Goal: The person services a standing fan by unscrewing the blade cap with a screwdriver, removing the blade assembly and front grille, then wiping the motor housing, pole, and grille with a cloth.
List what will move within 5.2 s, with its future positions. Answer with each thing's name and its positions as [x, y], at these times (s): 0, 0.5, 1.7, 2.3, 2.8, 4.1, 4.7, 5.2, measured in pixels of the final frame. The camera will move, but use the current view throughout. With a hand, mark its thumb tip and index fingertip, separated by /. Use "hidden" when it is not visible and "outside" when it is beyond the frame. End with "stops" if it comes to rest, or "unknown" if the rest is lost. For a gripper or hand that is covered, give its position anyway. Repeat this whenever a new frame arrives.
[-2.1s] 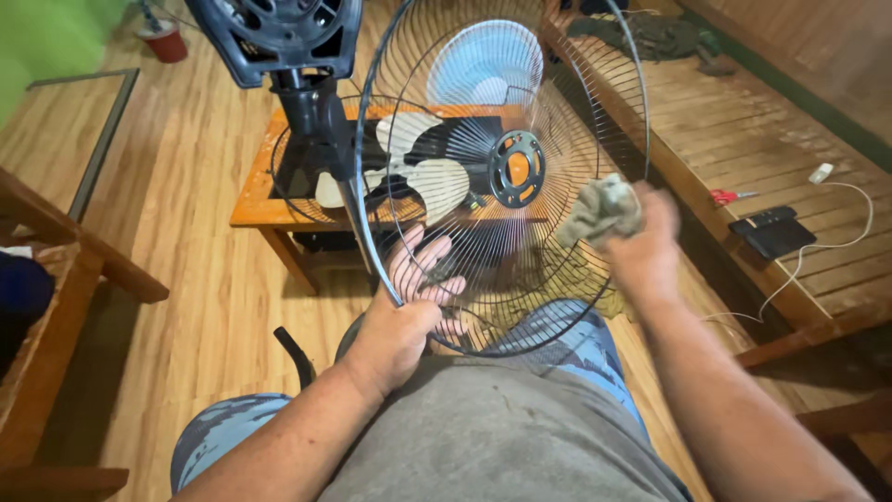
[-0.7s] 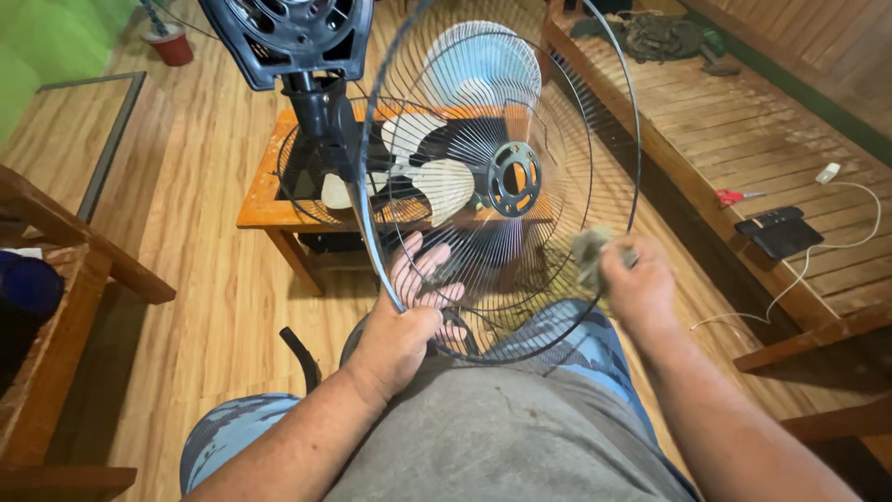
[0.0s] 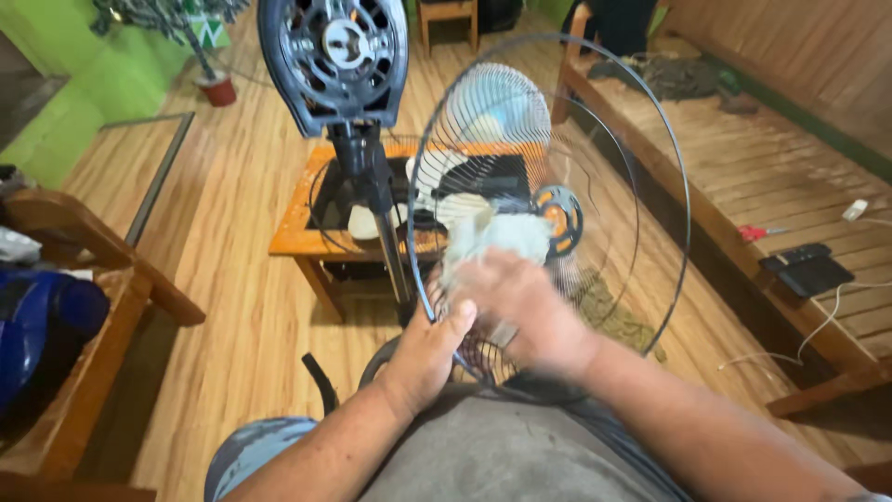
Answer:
black wire fan grille: [549, 219] [539, 207] [558, 212] [561, 222] [565, 219] [562, 232] [594, 216] [562, 219]
grey-green cleaning cloth: [495, 244] [527, 164] [604, 100] [572, 96] [529, 138] [667, 83] [630, 34] [452, 198]
left hand: [471, 307]/[467, 253] [466, 318]/[459, 253] [468, 331]/[455, 245] [470, 339]/[461, 255] [464, 341]/[457, 247] [457, 345]/[454, 260] [418, 304]/[447, 213] [439, 309]/[457, 238]
right hand: [496, 328]/[464, 290] [550, 216]/[524, 174] [635, 93]/[603, 108] [509, 139]/[503, 96] [491, 192]/[513, 127] [669, 69]/[692, 31] [597, 35]/outside [457, 278]/[431, 209]

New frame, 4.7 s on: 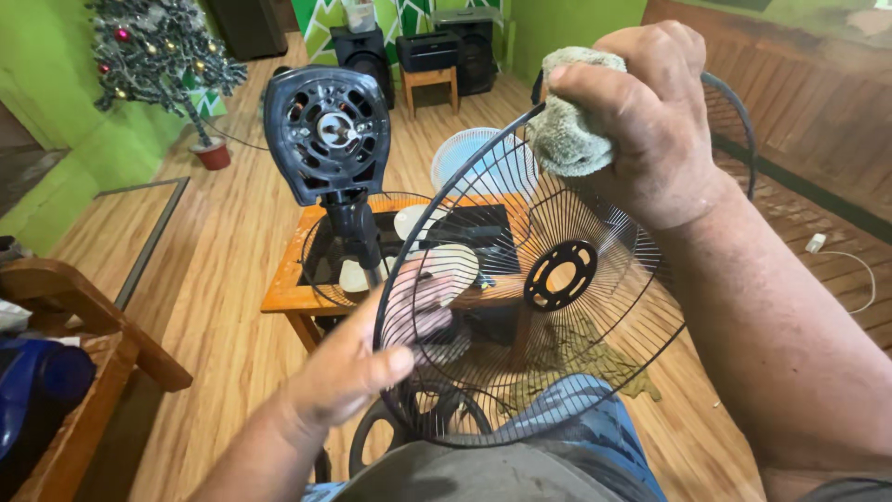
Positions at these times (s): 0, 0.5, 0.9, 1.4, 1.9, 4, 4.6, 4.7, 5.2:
black wire fan grille: [562, 265] [540, 267] [529, 268] [523, 268] [525, 271] [600, 244] [642, 255] [648, 235] [547, 267]
grey-green cleaning cloth: [574, 114] [437, 251] [476, 232] [602, 172] [451, 280] [613, 282] [739, 299] [730, 292] [669, 346]
left hand: [406, 354]/[432, 266] [429, 358]/[444, 289] [421, 375]/[425, 288] [430, 378]/[425, 294] [428, 384]/[438, 293] [461, 375]/[466, 290] [505, 354]/[459, 263] [483, 324]/[433, 262] [423, 256]/[465, 239]
right hand: [549, 113]/[560, 79] [445, 327]/[417, 263] [513, 265]/[466, 235] [616, 152]/[602, 134] [453, 337]/[422, 301] [642, 261]/[628, 246] [820, 248]/[768, 238] [832, 257]/[774, 241] [722, 295]/[653, 305]

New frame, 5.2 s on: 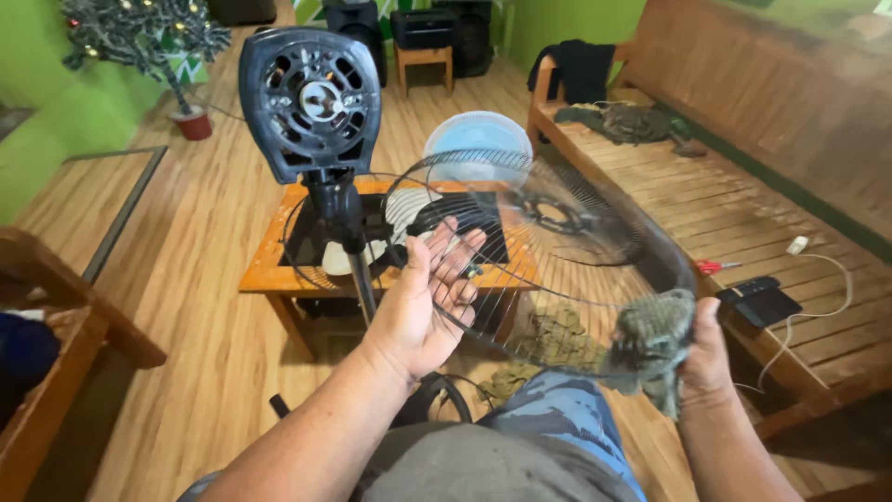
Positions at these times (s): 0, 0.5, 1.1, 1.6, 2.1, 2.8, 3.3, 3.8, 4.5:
black wire fan grille: [537, 258] [466, 275] [480, 263] [491, 269] [516, 285] [532, 280] [553, 301] [531, 248] [500, 289]
grey-green cleaning cloth: [652, 342] [671, 308] [514, 247] [544, 226] [510, 196] [644, 148] [597, 159] [487, 289] [527, 173]
left hand: [410, 242]/[455, 226] [418, 270]/[450, 259] [417, 296]/[457, 273] [434, 317]/[471, 298] [461, 333]/[497, 319] [446, 360]/[482, 352] [478, 382]/[491, 331] [475, 337]/[483, 316] [452, 350]/[466, 334]
right hand: [708, 294]/[639, 300] [629, 297]/[637, 289] [480, 296]/[493, 243] [530, 260]/[526, 232] [520, 243]/[498, 205] [646, 134]/[624, 136] [566, 175]/[597, 183] [447, 345]/[457, 305] [524, 239]/[534, 189]

